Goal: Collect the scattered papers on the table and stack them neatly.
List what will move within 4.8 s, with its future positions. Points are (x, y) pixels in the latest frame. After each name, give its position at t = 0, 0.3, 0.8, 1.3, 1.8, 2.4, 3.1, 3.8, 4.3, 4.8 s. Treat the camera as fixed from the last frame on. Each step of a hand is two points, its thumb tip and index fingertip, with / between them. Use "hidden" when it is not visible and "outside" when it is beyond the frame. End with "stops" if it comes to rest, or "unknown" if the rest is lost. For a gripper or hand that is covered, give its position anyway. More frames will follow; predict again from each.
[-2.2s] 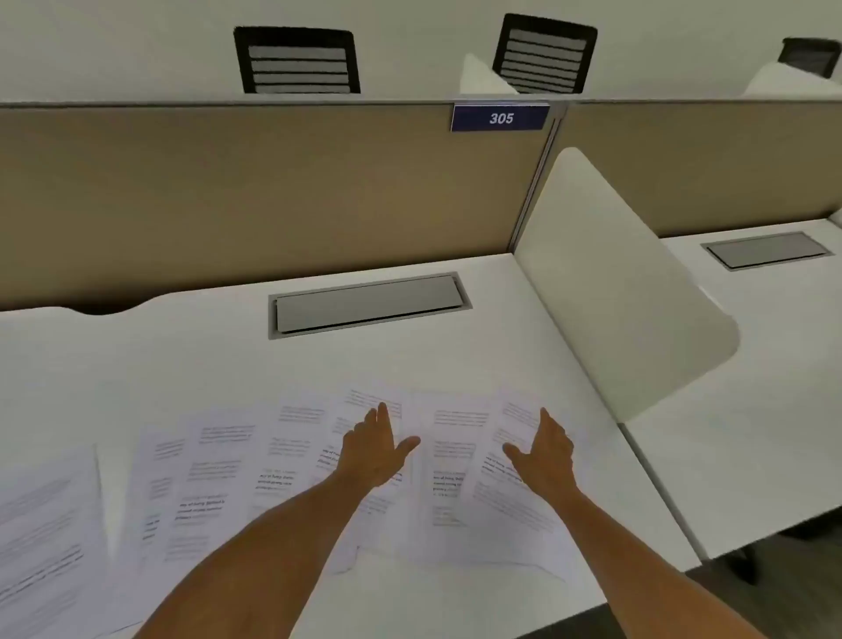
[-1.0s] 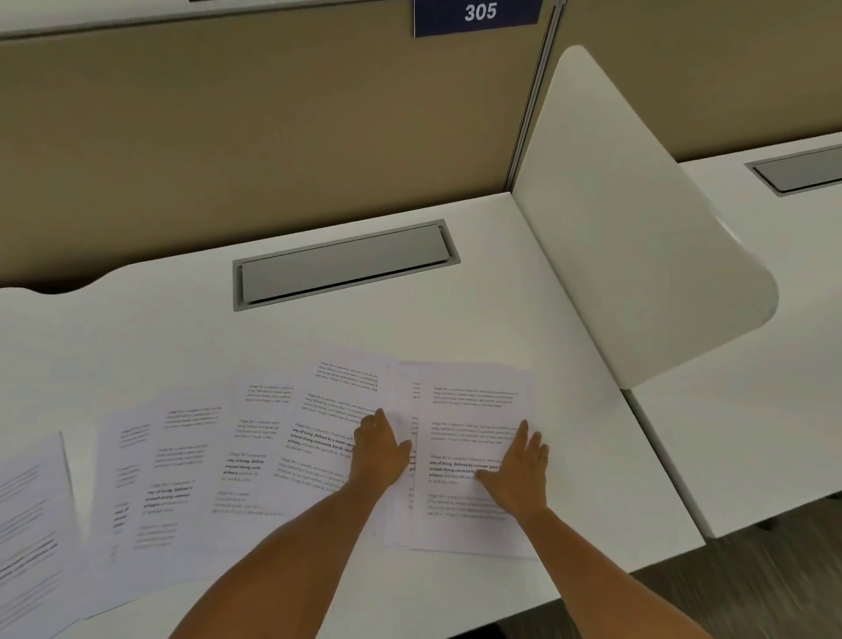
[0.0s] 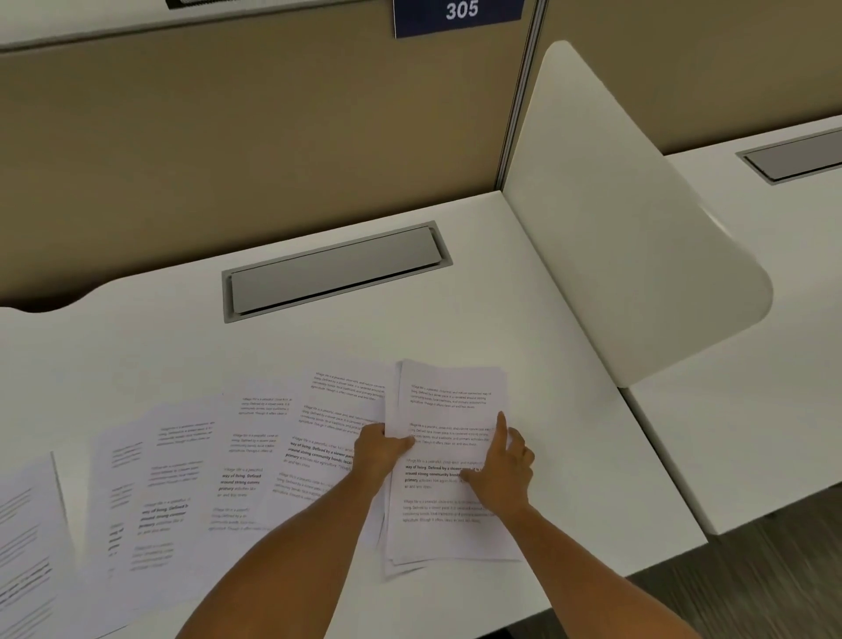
stack of printed papers: (450, 461) (446, 461) (391, 454) (343, 448) (347, 445) (341, 458) (314, 483) (269, 484) stops
left hand: (416, 441)/(405, 433) (421, 432)/(416, 419) (352, 429)/(361, 419) (310, 426)/(309, 418) (309, 426)/(282, 416) (307, 442)/(270, 435) (271, 479)/(261, 476) (226, 473)/(208, 458) (230, 476)/(211, 469) (225, 472)/(204, 467)
right hand: (458, 468)/(504, 415) (488, 439)/(533, 420) (435, 465)/(427, 458) (378, 464)/(372, 455) (372, 458)/(398, 441) (373, 469)/(367, 462) (354, 483)/(350, 457) (287, 497)/(275, 485) (293, 483)/(328, 459) (288, 480)/(327, 450)

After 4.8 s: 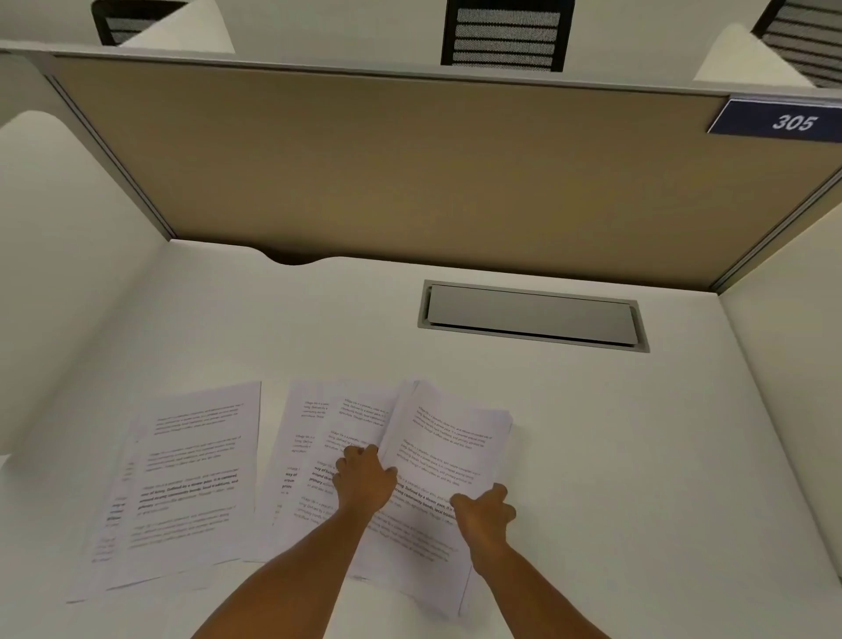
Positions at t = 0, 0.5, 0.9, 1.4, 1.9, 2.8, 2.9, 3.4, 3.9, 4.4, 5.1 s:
stack of printed papers: (432, 494) (431, 507) (432, 517) (393, 543) (354, 520) (342, 479) (343, 477) (338, 477) (310, 466) (218, 516) (178, 492)
left hand: (394, 466)/(373, 452) (395, 484)/(379, 463) (391, 507)/(392, 480) (351, 526)/(342, 497) (302, 505)/(299, 491) (304, 461)/(288, 442) (304, 459)/(289, 440) (303, 463)/(305, 447) (264, 467)/(275, 441) (167, 517)/(173, 487) (118, 496)/(132, 484)
right hand: (455, 504)/(489, 491) (451, 511)/(475, 515) (456, 526)/(461, 530) (440, 549)/(441, 522) (396, 531)/(392, 508) (369, 465)/(396, 457) (367, 463)/(394, 454) (369, 462)/(397, 455) (353, 444)/(363, 441) (265, 495)/(272, 474) (216, 476)/(223, 467)

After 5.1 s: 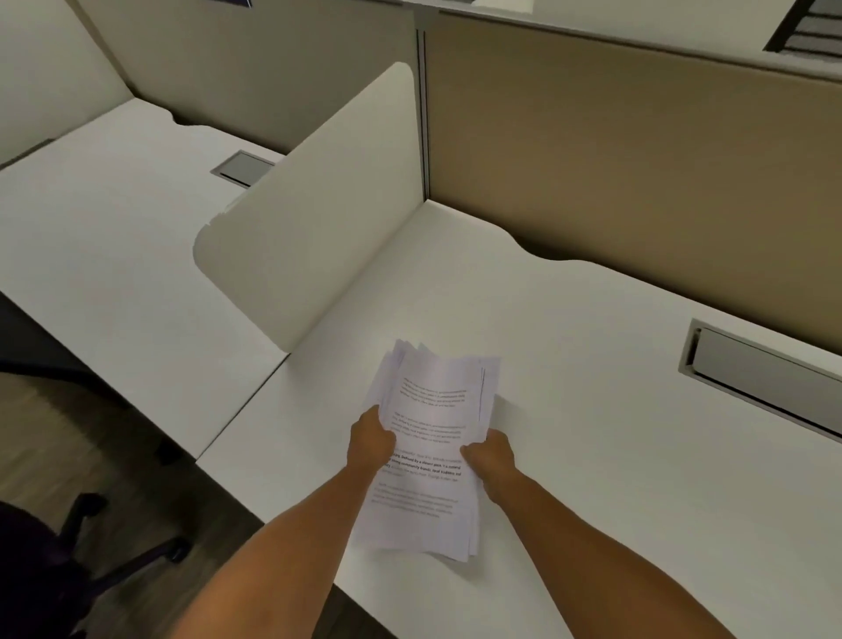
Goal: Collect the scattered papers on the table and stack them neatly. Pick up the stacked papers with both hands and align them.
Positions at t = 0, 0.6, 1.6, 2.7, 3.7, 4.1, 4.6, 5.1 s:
stack of printed papers: (428, 452) (420, 444) (462, 442) (730, 575) (735, 592) (738, 598) (753, 612) (750, 605)
left hand: (383, 434)/(391, 426) (376, 430)/(368, 417) (419, 434)/(420, 410) (661, 556)/(672, 502) (682, 538)/(679, 499) (713, 563)/(693, 509) (726, 574)/(698, 524) (710, 576)/(704, 527)
right hand: (466, 453)/(465, 443) (444, 442)/(473, 429) (501, 450)/(505, 433) (795, 617)/(805, 573) (809, 631)/(798, 575) (801, 624)/(790, 568) outside/(822, 599) (793, 625)/(827, 609)

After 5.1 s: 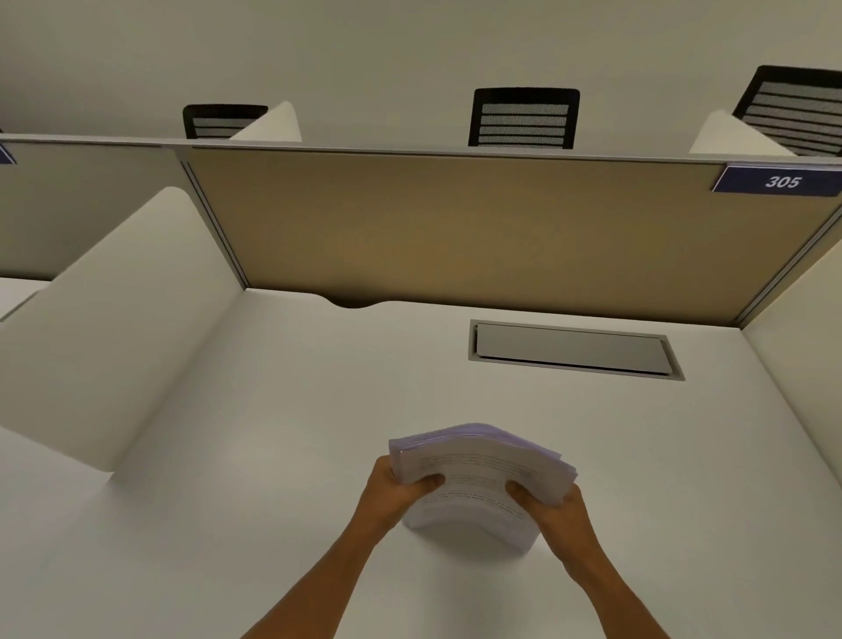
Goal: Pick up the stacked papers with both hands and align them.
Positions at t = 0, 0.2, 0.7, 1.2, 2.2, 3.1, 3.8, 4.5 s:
left hand: (446, 476)/(440, 446) (444, 487)/(442, 458) (451, 480)/(449, 458) (452, 498)/(450, 465) (417, 450)/(420, 447) (406, 475)/(402, 458) stops
right hand: (507, 486)/(512, 463) (507, 501)/(507, 474) (519, 495)/(521, 468) (511, 511)/(514, 483) (522, 470)/(522, 467) (526, 482)/(522, 468) (533, 487)/(533, 469) (536, 486)/(532, 473)

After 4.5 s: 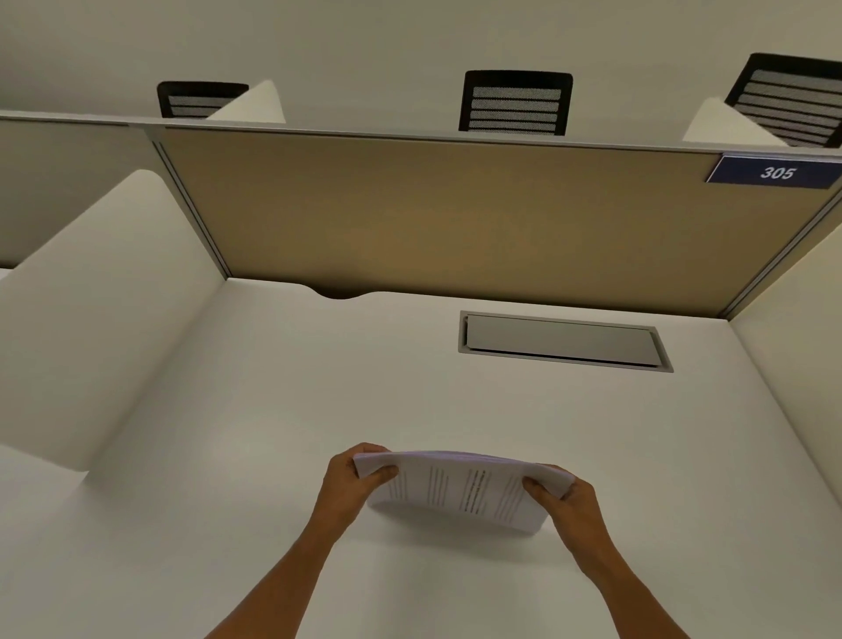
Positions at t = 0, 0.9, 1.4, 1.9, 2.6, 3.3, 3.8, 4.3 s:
stack of printed papers: (460, 489) (462, 485) (467, 480) (468, 488) (480, 472) (480, 471) (463, 462) (457, 462)
left hand: (392, 470)/(390, 456) (385, 474)/(390, 460) (390, 478)/(394, 462) (391, 485)/(395, 471) (393, 452)/(395, 432) (447, 436)/(451, 441) (423, 434)/(428, 430) (413, 452)/(418, 439)
right hand: (527, 483)/(523, 470) (532, 489)/(527, 479) (536, 490)/(533, 483) (540, 500)/(535, 492) (553, 454)/(545, 463) (534, 425)/(528, 432) (523, 440)/(513, 436) (507, 458)/(498, 454)

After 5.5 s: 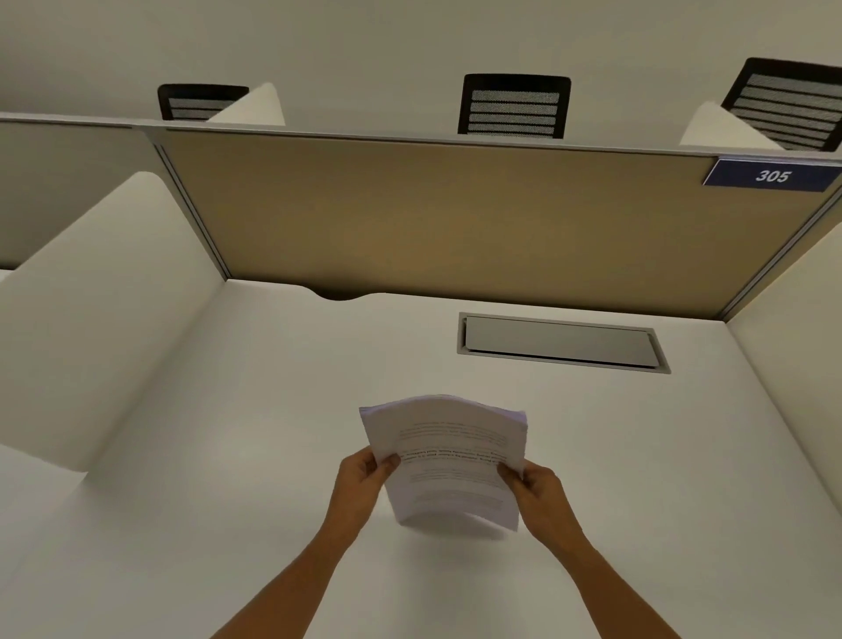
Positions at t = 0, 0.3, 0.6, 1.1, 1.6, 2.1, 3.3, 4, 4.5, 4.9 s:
stack of printed papers: (450, 461) (463, 448) (483, 478) (446, 478) (431, 476) (439, 471) (443, 467) (444, 474) (458, 475) (446, 491)
left hand: (397, 455)/(404, 446) (394, 423)/(360, 361) (430, 452)/(445, 445) (389, 463)/(394, 469) (370, 462)/(377, 465) (376, 480)/(381, 463) (381, 481)/(381, 464) (382, 485)/(382, 470) (350, 449)/(346, 444) (396, 443)/(398, 448)
right hand: (500, 466)/(485, 465) (514, 438)/(494, 442) (500, 445)/(482, 441) (533, 480)/(522, 477) (511, 467)/(499, 460) (507, 468)/(500, 459) (505, 472)/(501, 458) (508, 477)/(508, 479) (514, 440)/(506, 427) (503, 434)/(492, 426)

